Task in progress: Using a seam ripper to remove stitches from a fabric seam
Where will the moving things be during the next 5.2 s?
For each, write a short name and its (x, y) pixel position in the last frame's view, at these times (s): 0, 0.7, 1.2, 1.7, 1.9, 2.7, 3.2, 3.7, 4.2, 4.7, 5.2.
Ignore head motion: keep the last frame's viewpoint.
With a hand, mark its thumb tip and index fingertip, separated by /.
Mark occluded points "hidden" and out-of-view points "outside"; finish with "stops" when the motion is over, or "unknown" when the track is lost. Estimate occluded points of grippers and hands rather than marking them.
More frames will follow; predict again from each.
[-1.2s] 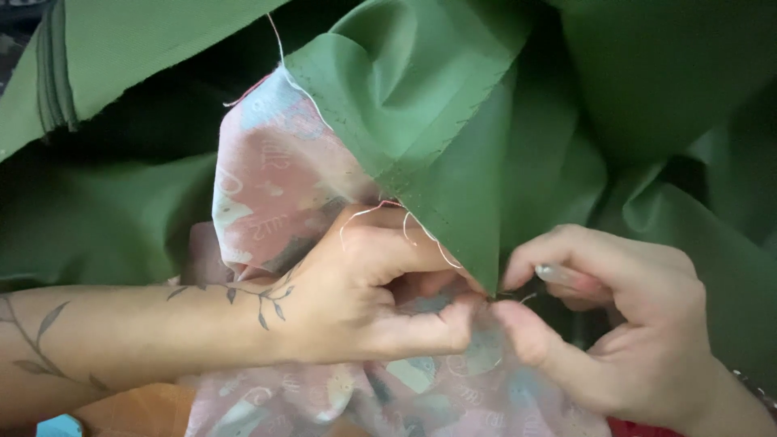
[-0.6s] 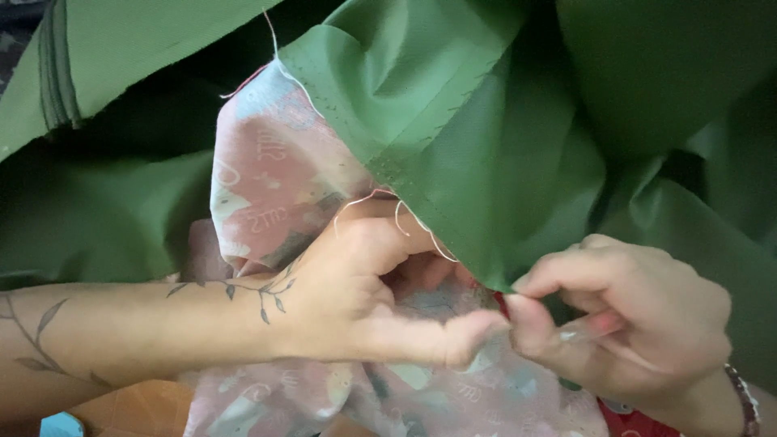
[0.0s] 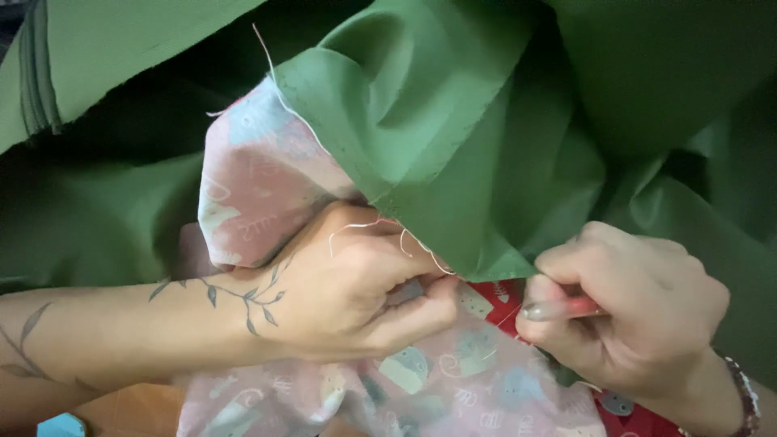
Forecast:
red seam ripper with clear cap: (565, 308) (573, 369) (570, 360) (570, 366) (563, 370) (597, 338) (605, 327) (590, 322) (590, 324) (586, 322) (576, 328)
green fabric: (447, 158) (449, 143) (450, 141) (451, 139) (451, 137) (455, 137) (458, 137) (469, 142) (474, 143) (481, 142) (487, 156)
pink and red cat-print fabric: (358, 303) (359, 294) (360, 293) (360, 291) (362, 290) (372, 286) (368, 292) (373, 296) (373, 297) (375, 294) (374, 324)
left hand: (437, 265)/(395, 294) (481, 303)/(480, 286) (474, 310)/(476, 277) (485, 297)/(476, 260) (488, 292)/(483, 259) (439, 313)/(461, 292) (404, 325)/(406, 310) (411, 311)/(390, 314) (448, 363)/(457, 284) (391, 350)/(346, 356) (368, 327)/(351, 344)
right hand: (535, 291)/(551, 310) (508, 291)/(519, 270) (509, 299)/(514, 291) (511, 294)/(515, 278) (504, 291)/(516, 277) (513, 260)/(542, 256) (517, 255)/(540, 258) (522, 250)/(535, 262) (509, 261)/(528, 263) (514, 254)/(529, 262) (511, 277)/(517, 269)

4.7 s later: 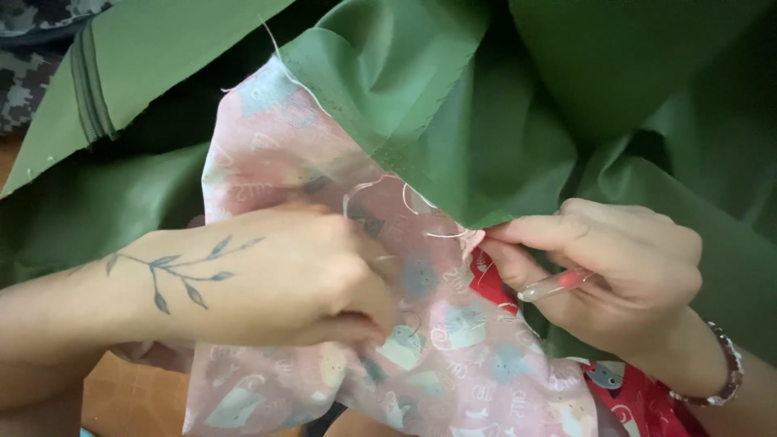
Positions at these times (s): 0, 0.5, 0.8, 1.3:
red seam ripper with clear cap: (555, 285) (544, 286) (608, 226) (621, 260)
green fabric: (447, 121) (446, 124) (475, 113) (527, 133)
pink and red cat-print fabric: (367, 267) (365, 288) (379, 296) (414, 342)
left hand: (382, 321)/(341, 326) (362, 306)/(346, 318) outside (461, 351)/(453, 362)
right hand: (490, 230)/(503, 236) (484, 244)/(490, 238) (514, 233)/(514, 229) (546, 292)/(536, 283)

